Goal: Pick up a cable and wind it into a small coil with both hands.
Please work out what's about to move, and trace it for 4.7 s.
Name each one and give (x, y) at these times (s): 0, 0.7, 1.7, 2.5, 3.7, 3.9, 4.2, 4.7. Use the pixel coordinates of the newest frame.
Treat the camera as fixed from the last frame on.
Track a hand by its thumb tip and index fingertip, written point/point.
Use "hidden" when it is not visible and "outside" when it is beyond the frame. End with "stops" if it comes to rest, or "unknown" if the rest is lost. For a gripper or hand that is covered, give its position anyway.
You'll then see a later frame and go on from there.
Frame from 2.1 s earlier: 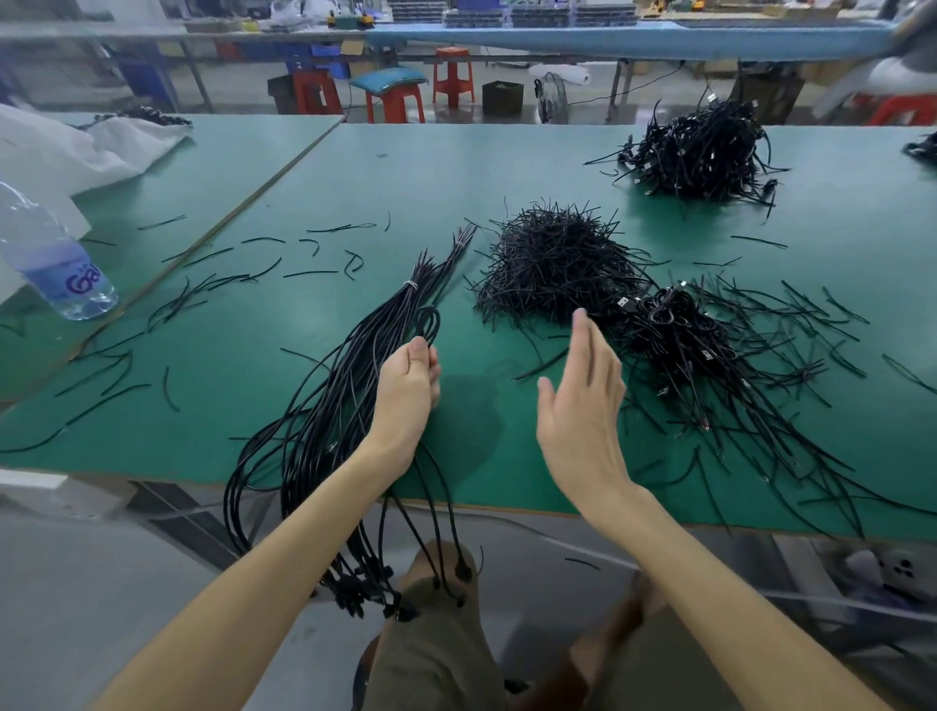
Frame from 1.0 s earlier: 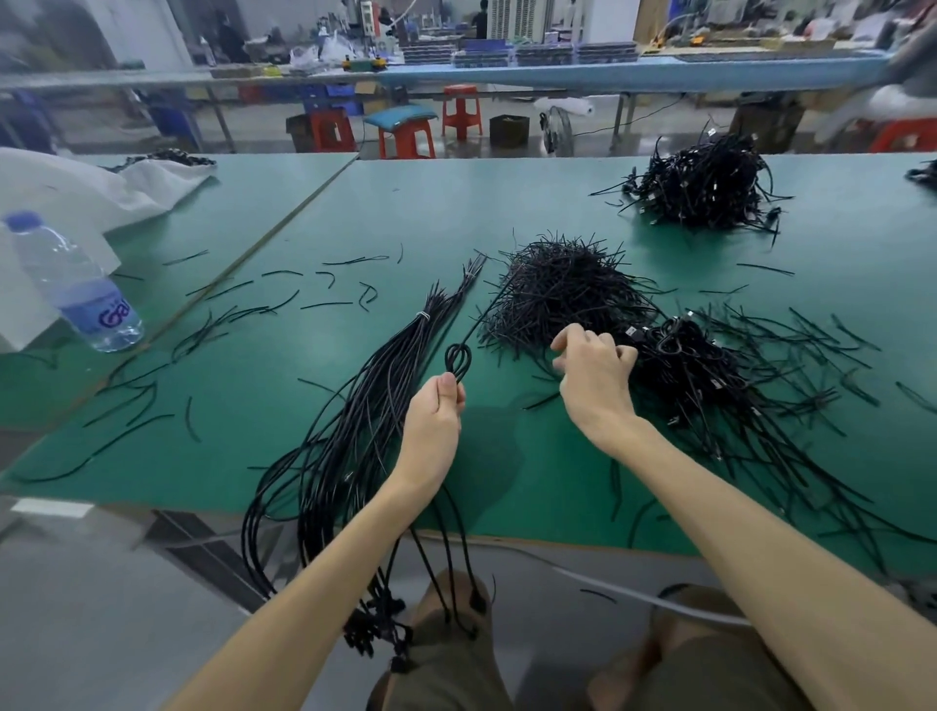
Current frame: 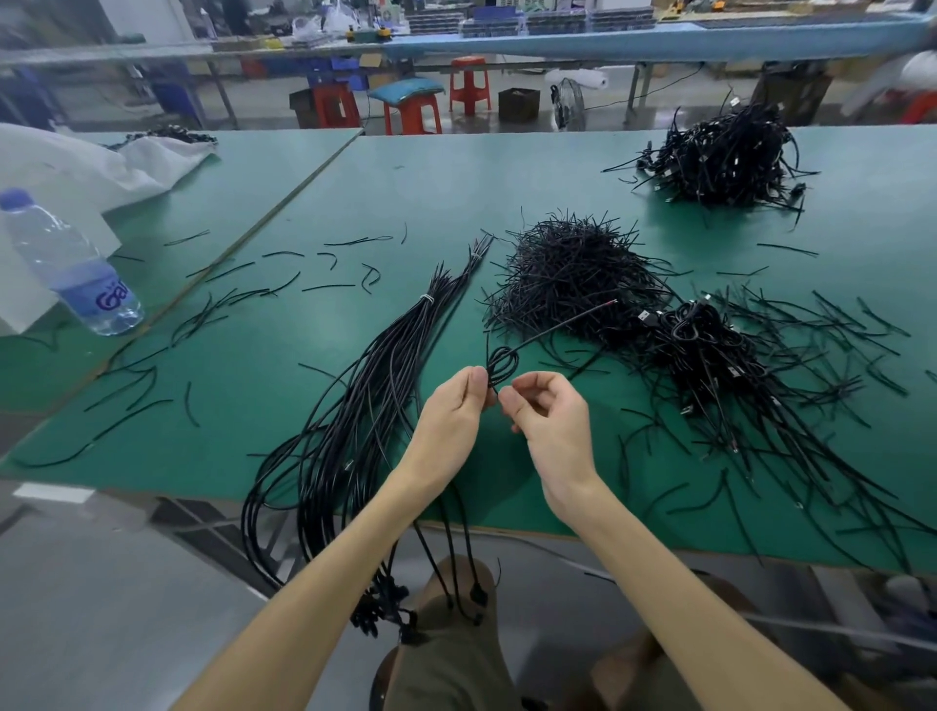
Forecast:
black USB cable: (501, 365) (505, 368) (503, 384) (499, 386) (494, 416) (522, 392) (530, 375) (492, 418)
left hand: (481, 369)/(485, 409) (482, 363)/(500, 410) (483, 364)/(517, 387) (478, 364)/(467, 426) (495, 432)/(526, 406) (516, 402)/(522, 392) (535, 362)/(509, 386) (516, 388)/(508, 411)
right hand: (503, 391)/(513, 386) (509, 393)/(516, 386) (474, 400)/(482, 378) (492, 401)/(502, 413) (491, 410)/(500, 423) (511, 407)/(511, 414) (516, 399)/(532, 422) (526, 416)/(538, 429)

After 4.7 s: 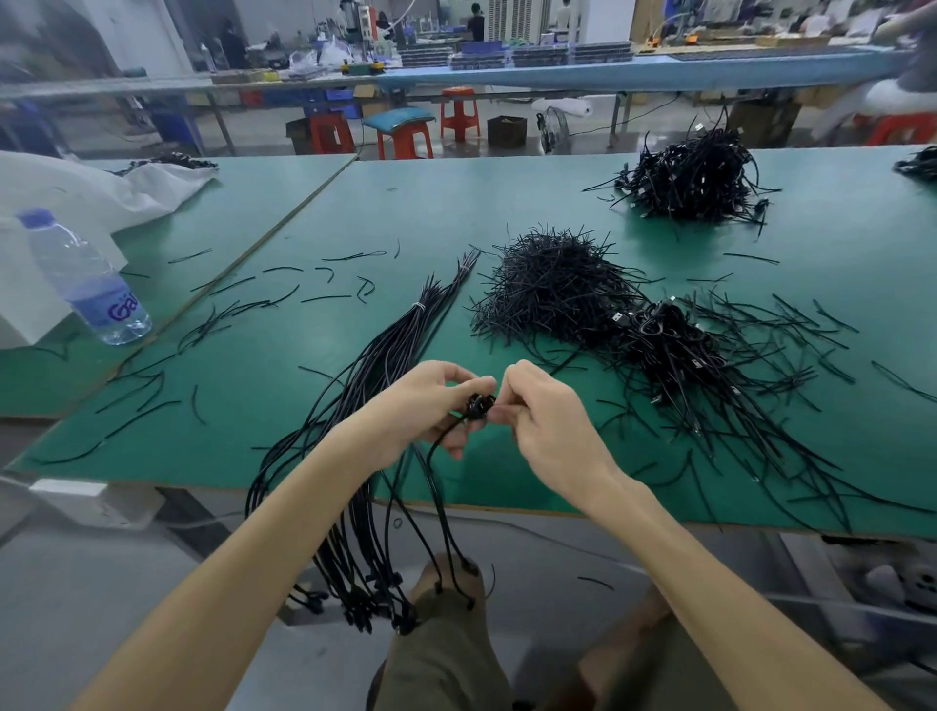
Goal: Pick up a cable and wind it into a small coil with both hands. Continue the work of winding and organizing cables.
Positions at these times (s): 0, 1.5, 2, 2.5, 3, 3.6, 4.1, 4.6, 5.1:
black USB cable: (477, 406) (534, 412) (689, 318) (681, 319) hidden hidden hidden hidden hidden
black USB cable: hidden hidden hidden hidden (458, 362) (452, 367) (451, 370) (468, 397) (421, 313)
left hand: (498, 378)/(492, 401) (542, 383)/(526, 429) (401, 403)/(369, 398) (387, 349)/(378, 366) (482, 386)/(478, 403) (487, 390)/(483, 403) (485, 397)/(469, 414) (440, 439)/(433, 471) (354, 267)/(386, 266)
right hand: (508, 404)/(517, 413) (564, 410)/(572, 398) (691, 333)/(707, 325) (680, 343)/(686, 317) (496, 409)/(480, 355) (482, 425)/(473, 381) (487, 414)/(470, 383) (495, 380)/(499, 402) (480, 393)/(486, 413)

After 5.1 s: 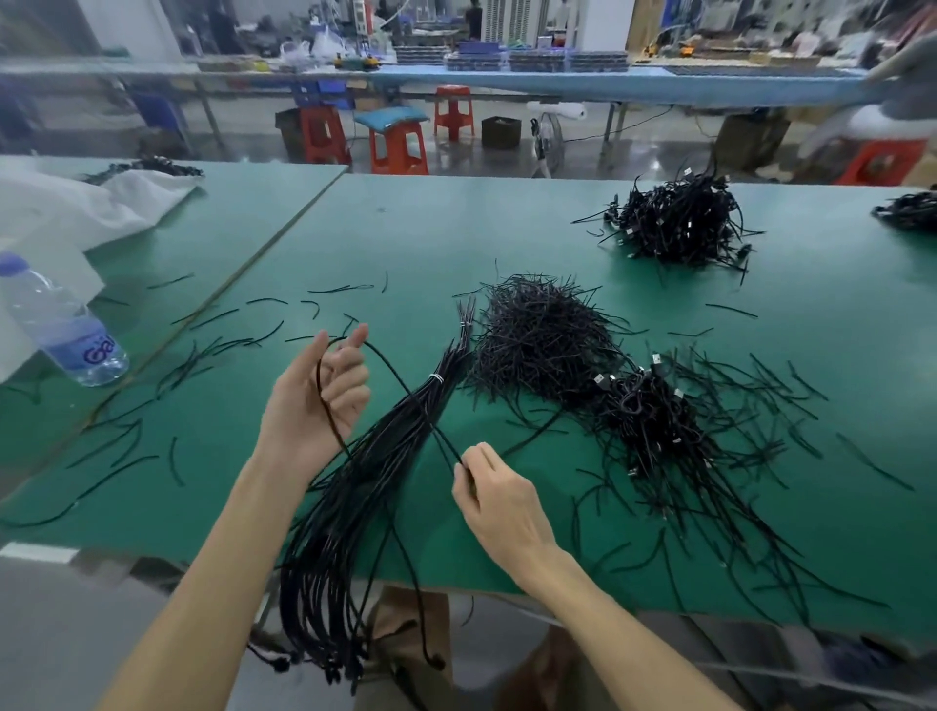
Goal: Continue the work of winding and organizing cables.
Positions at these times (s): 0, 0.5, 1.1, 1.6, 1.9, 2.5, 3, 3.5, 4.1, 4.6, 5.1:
black USB cable: (403, 384) (481, 416) (434, 487) (460, 445) (519, 411) (551, 431) (467, 431) (420, 398) (411, 483) (368, 381) (464, 431)
bundle of long black cables: (366, 472) (371, 474) (358, 460) (355, 441) stops
left hand: (337, 338)/(369, 337) (428, 444)/(425, 403) (382, 393)/(394, 362) (387, 363)/(384, 355) (409, 372)/(419, 409) (320, 356)/(345, 361) (446, 350)/(486, 369) (279, 330)/(293, 319) (429, 334)/(450, 340) (307, 289)/(324, 290) (446, 357)/(451, 351)
right hand: (459, 463)/(465, 483) (475, 452)/(474, 464) (467, 499)/(433, 484) (465, 452)/(459, 458) (522, 431)/(503, 438) (552, 437)/(535, 437) (483, 450)/(474, 466) (492, 452)/(482, 467) (491, 470)/(495, 408) (475, 484)/(459, 413) (467, 460)/(453, 464)

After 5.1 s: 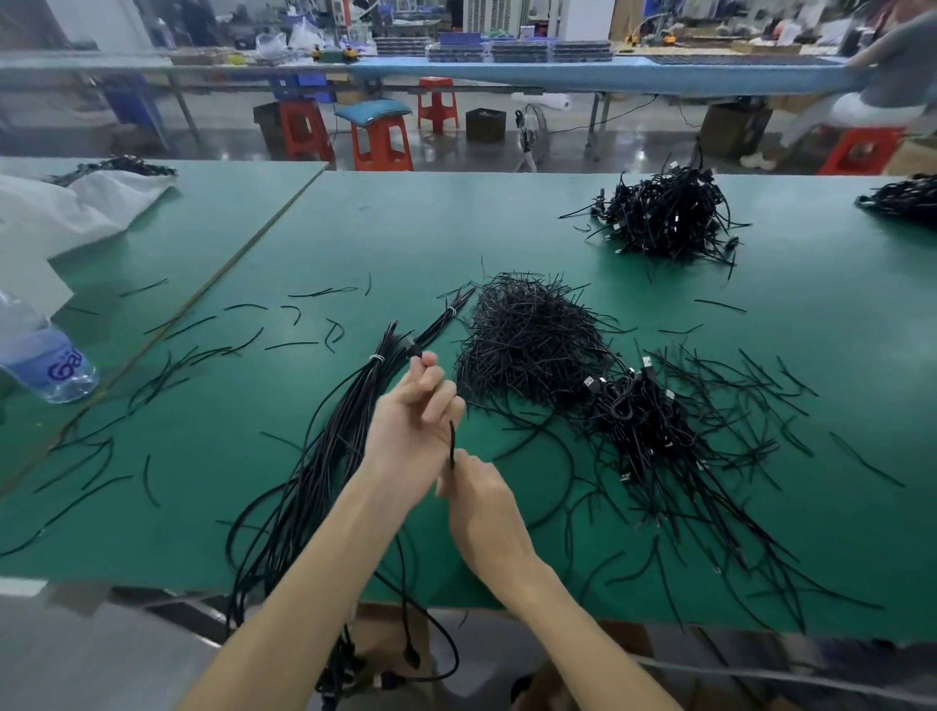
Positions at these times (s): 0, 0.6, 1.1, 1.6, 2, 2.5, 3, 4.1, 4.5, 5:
black USB cable: (452, 443) (463, 465) (459, 464) (430, 456) (409, 461) (456, 455) (392, 425) (426, 455) (423, 440) (416, 462)
left hand: (431, 367)/(436, 361) (444, 470)/(439, 477) (445, 461)/(449, 460) (434, 431)/(470, 435) (412, 439)/(396, 473) (465, 460)/(480, 469) (364, 372)/(377, 391) (417, 425)/(451, 421) (393, 408)/(408, 425) (402, 430)/(414, 447)
right hand: (457, 472)/(442, 476) (465, 468)/(472, 495) (458, 464)/(469, 493) (437, 475)/(441, 499) (439, 456)/(457, 495) (477, 446)/(470, 484) (436, 464)/(450, 493) (446, 464)/(444, 485) (448, 474)/(443, 479) (423, 478)/(433, 440)

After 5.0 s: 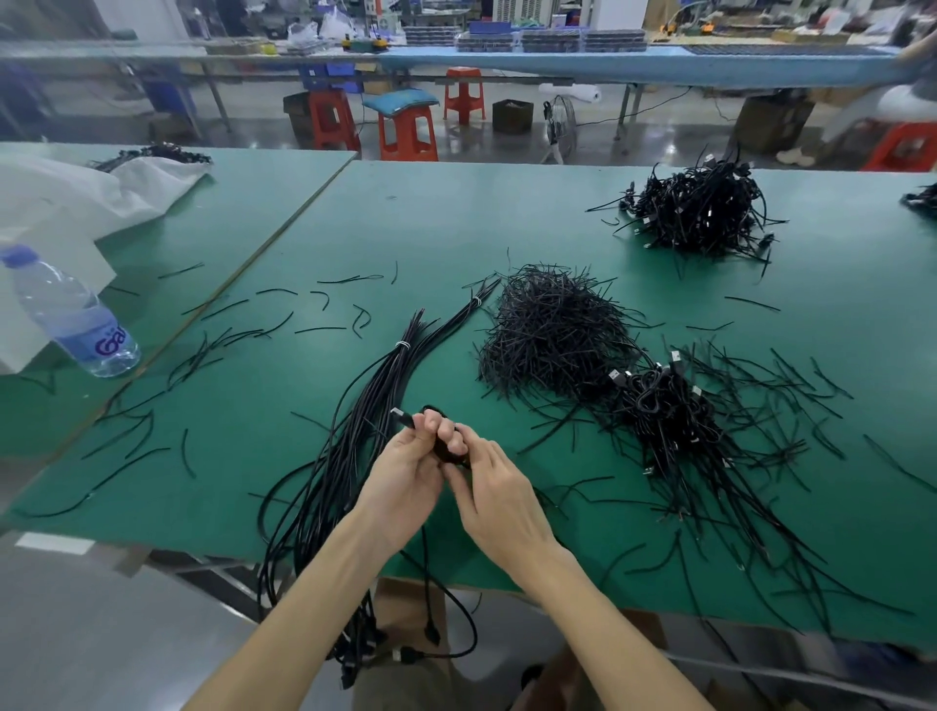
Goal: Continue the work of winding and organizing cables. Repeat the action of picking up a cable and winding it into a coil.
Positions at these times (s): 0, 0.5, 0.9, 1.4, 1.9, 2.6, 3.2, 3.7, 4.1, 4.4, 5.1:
black USB cable: (442, 444) (471, 441) (485, 453) (490, 489) (476, 423) (449, 381) (447, 383) (471, 408) (483, 425) (490, 455) (491, 452)
black twist tie: hidden hidden hidden hidden hidden hidden (532, 360) (458, 405) (472, 430) (474, 466) (491, 460)
left hand: (429, 413)/(442, 429) (462, 424)/(485, 433) (483, 450)/(481, 471) (491, 476)/(487, 512) (464, 420)/(461, 454) (437, 386)/(449, 417) (436, 387)/(449, 418) (456, 407)/(456, 444) (466, 421)/(464, 459) (483, 440)/(476, 480) (481, 427)/(494, 495)
right hand: (449, 460)/(459, 424) (464, 452)/(472, 430) (510, 455)/(510, 458) (539, 502)/(511, 501) (495, 441)/(492, 403) (528, 345)/(533, 325) (536, 357)/(533, 356) (469, 431)/(496, 424) (471, 443)/(493, 427) (475, 476)/(466, 434) (502, 455)/(512, 473)

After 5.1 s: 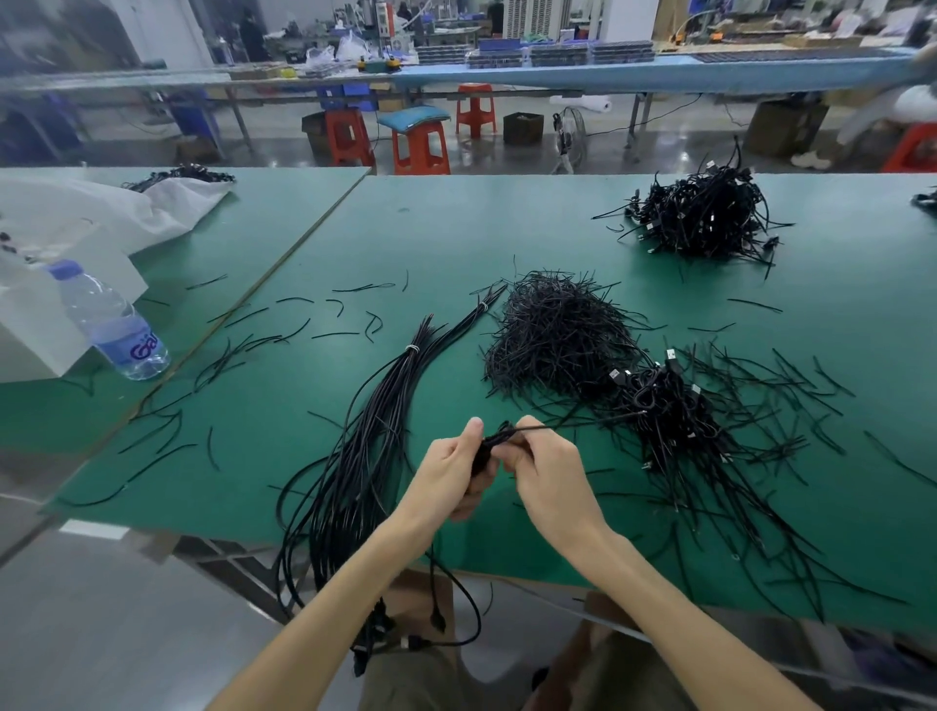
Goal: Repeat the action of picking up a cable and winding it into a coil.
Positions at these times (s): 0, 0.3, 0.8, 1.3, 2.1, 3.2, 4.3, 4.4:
black USB cable: (490, 443) (482, 461) (474, 469) (473, 433) (491, 442) (477, 469) (491, 432) (493, 440)
left hand: (481, 419)/(493, 483) (488, 422)/(498, 455) (485, 425)/(490, 452) (472, 448)/(486, 360) (485, 424)/(492, 407) (493, 416)/(476, 433) (499, 414)/(490, 473) (504, 425)/(501, 465)
right hand: (502, 446)/(511, 462) (503, 444)/(512, 460) (501, 451)/(509, 462) (500, 427)/(503, 442) (531, 442)/(521, 452) (514, 443)/(513, 457) (535, 423)/(525, 439) (524, 426)/(522, 446)

